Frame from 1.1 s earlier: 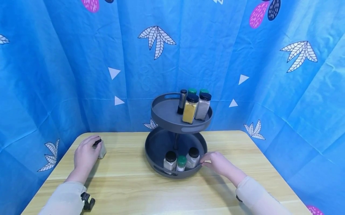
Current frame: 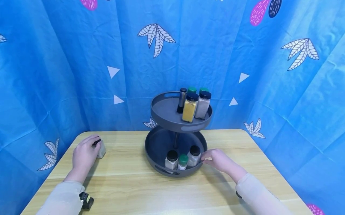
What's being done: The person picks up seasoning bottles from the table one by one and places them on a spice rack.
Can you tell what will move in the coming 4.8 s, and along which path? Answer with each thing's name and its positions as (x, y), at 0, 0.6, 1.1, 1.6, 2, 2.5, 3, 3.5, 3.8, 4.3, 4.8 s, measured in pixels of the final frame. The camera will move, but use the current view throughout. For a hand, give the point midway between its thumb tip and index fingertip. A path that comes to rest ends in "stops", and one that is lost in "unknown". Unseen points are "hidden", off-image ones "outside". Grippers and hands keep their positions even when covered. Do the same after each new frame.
clear spice bottle with black cap: (100, 148) (101, 149) (102, 149) (103, 150) (108, 149) (114, 149) (120, 150) (126, 149) (130, 149) (136, 149) (143, 149)
left hand: (96, 140) (97, 140) (98, 140) (99, 141) (104, 141) (110, 140) (116, 141) (122, 141) (126, 141) (133, 142) (140, 142)

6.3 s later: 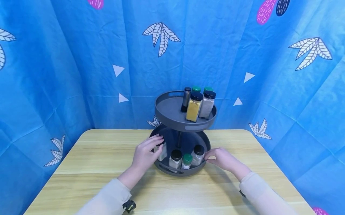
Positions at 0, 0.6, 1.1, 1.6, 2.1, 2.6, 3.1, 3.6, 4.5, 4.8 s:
left hand: (160, 143) (163, 146) (164, 150) (165, 152) (165, 153) (165, 154) (164, 154) (164, 154) (162, 155) (161, 155)

